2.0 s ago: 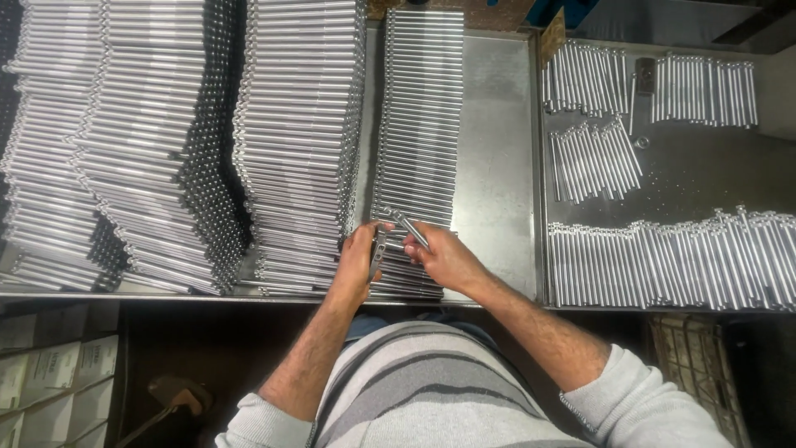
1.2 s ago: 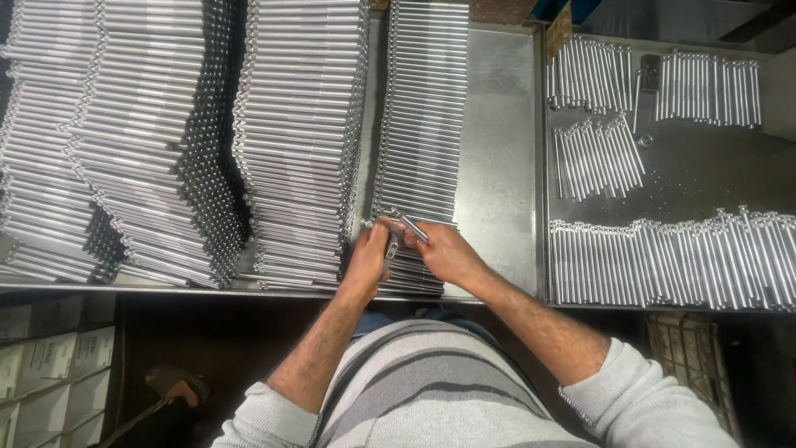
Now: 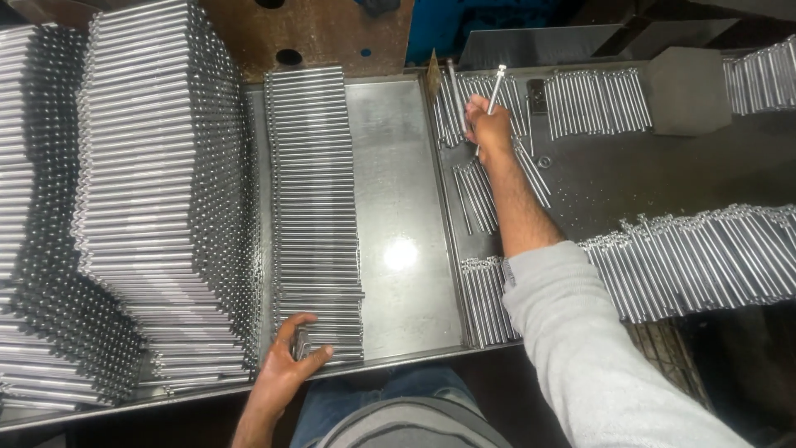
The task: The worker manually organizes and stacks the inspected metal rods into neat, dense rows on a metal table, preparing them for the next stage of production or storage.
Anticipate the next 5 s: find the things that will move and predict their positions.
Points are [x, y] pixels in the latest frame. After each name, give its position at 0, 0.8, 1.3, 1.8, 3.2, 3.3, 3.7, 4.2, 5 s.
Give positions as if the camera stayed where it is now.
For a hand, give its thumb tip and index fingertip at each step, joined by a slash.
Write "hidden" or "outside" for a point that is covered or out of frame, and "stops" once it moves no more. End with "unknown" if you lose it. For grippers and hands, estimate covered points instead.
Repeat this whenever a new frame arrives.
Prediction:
small metal gauge with holes: [300, 341] [312, 331] [301, 347] [282, 342] [333, 276] [337, 276] [338, 277] [335, 293] [302, 305]
silver metal rod: [458, 97] [472, 106] stops
silver metal rod: [491, 108] [335, 323] [332, 322] [343, 307] hidden hidden hidden hidden hidden
bunch of silver metal rods: hidden hidden hidden hidden [623, 279] [623, 279] [623, 279] [588, 258] [554, 285]
left hand: [333, 350]/[319, 318] [301, 309]/[325, 307] [282, 306]/[319, 315] [267, 309]/[304, 312] [363, 288]/[335, 242] [365, 288]/[341, 244] [365, 288]/[342, 246] [364, 304]/[337, 261] [332, 310]/[301, 267]
right hand: [470, 108]/[472, 98] [321, 322]/[327, 336] [346, 329]/[344, 334] [354, 315]/[357, 317] [576, 291]/[595, 282] [613, 308]/[643, 314] [607, 304]/[638, 308] [558, 245]/[587, 243] [525, 283]/[530, 273]

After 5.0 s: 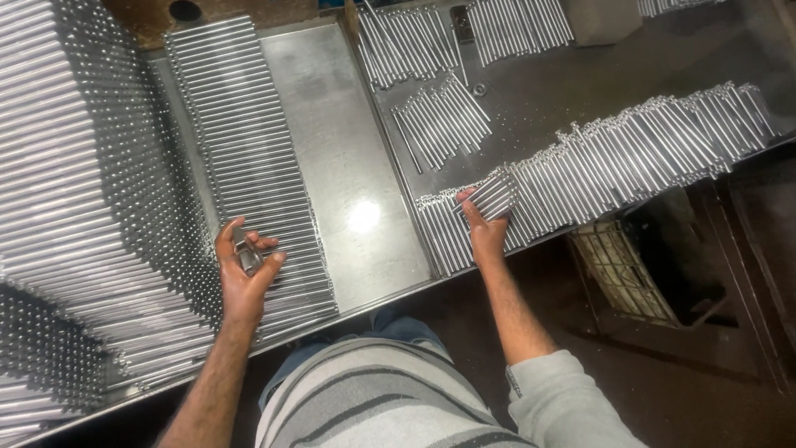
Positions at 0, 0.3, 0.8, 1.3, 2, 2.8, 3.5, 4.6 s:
small metal gauge with holes: [247, 256] [256, 295] [270, 298] [264, 311] [261, 302] [262, 297] [258, 291] [256, 293]
bunch of silver metal rods: [489, 195] [372, 203] [281, 255] [287, 261] [279, 240] [287, 254] [275, 237] [271, 224]
left hand: [281, 257]/[239, 220] [231, 271]/[264, 258] [255, 274]/[273, 286] [234, 274]/[266, 280] [231, 273]/[268, 276] [240, 264]/[274, 270] [228, 258]/[264, 264] [223, 261]/[267, 267]
right hand: [464, 201]/[468, 191] [362, 220]/[362, 217] [283, 281]/[289, 278] [305, 270]/[299, 270] [300, 245]/[302, 242] [298, 269]/[308, 271] [294, 244]/[290, 235] [290, 235]/[287, 225]

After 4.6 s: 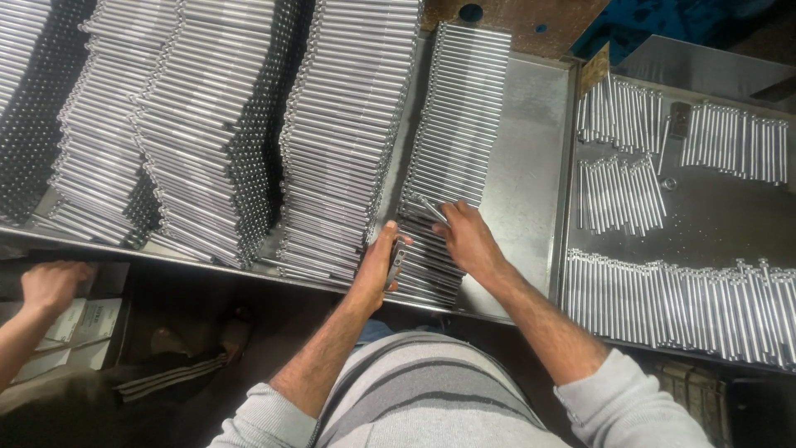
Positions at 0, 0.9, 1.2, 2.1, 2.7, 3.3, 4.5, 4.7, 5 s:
small metal gauge with holes: [397, 261] [401, 255] [384, 254] [400, 252] [387, 250] [396, 247] [388, 244] [391, 214] [400, 207]
bunch of silver metal rods: [432, 210] [438, 231] [446, 232] [420, 240] [437, 224] [420, 216] [448, 179] [440, 194] hidden
left hand: [391, 221]/[412, 244] [398, 228]/[417, 240] [382, 221]/[399, 238] [400, 203]/[406, 227] [385, 209]/[408, 232] [389, 203]/[409, 225] [388, 209]/[406, 220] [405, 202]/[399, 189] [415, 194]/[413, 192]
right hand: [437, 227]/[438, 218] [426, 256]/[426, 262] [442, 253]/[442, 250] [423, 249]/[417, 260] [434, 232]/[427, 238] [437, 229]/[430, 226] [456, 197]/[453, 187] [450, 213]/[458, 191] [510, 211]/[479, 201]

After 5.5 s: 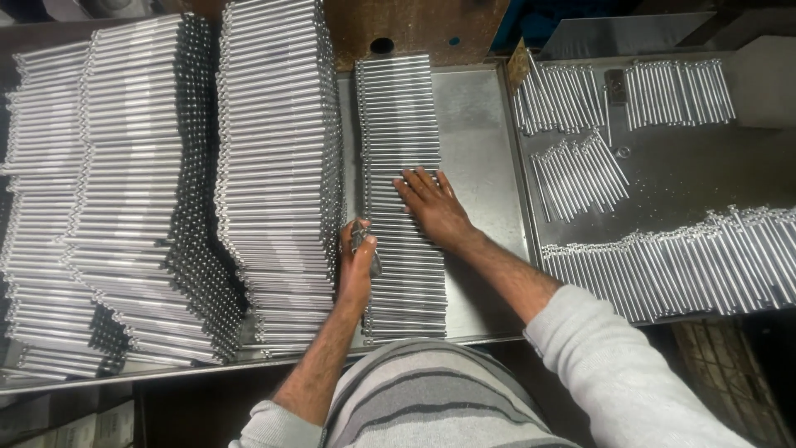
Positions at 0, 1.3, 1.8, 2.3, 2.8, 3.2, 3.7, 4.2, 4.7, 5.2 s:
small metal gauge with holes: [367, 248] [402, 246] [401, 249] [404, 250] [402, 252] [400, 253] [399, 250] [399, 247] [369, 299] [382, 291]
bunch of silver metal rods: [647, 271] [647, 271] [647, 271] [646, 267] [650, 258] [683, 269] [635, 275] [651, 292] [511, 248] [399, 272]
left hand: [374, 235]/[368, 221] [427, 262]/[409, 225] [424, 262]/[407, 228] [427, 265]/[409, 230] [424, 268]/[407, 229] [422, 269]/[407, 231] [420, 266]/[405, 232] [423, 263]/[407, 228] [375, 271]/[382, 264] [372, 263]/[378, 277]
right hand: [403, 208]/[393, 182] [601, 253]/[615, 241] [639, 302]/[682, 313] [635, 269]/[677, 270] [631, 237]/[659, 239] [685, 240]/[715, 244] [641, 261]/[657, 253] [655, 276]/[674, 269] [490, 262]/[493, 257] [402, 292]/[404, 288]

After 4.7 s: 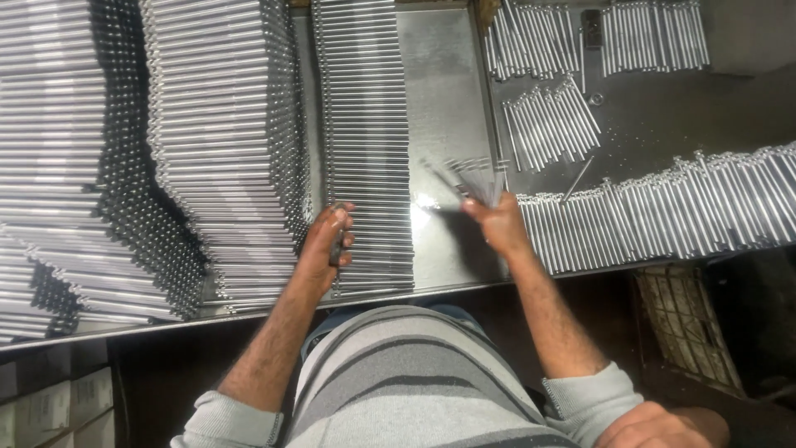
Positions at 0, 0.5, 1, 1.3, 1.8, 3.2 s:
small metal gauge with holes: [337, 240] [351, 234] [333, 254] [334, 263] [349, 249] [353, 246]
bunch of silver metal rods: [479, 183] [369, 206] [366, 215] [359, 218] [364, 214] [364, 223]
left hand: [341, 210]/[351, 206] [340, 204]/[349, 221] [316, 217]/[339, 235] [315, 229]/[341, 243] [340, 219]/[344, 231] [343, 214]/[353, 230]
right hand: [461, 202]/[464, 198] [370, 231]/[372, 229] [373, 233]/[372, 233] [385, 224]/[376, 221] [357, 239]/[368, 239] [366, 245]/[360, 240]

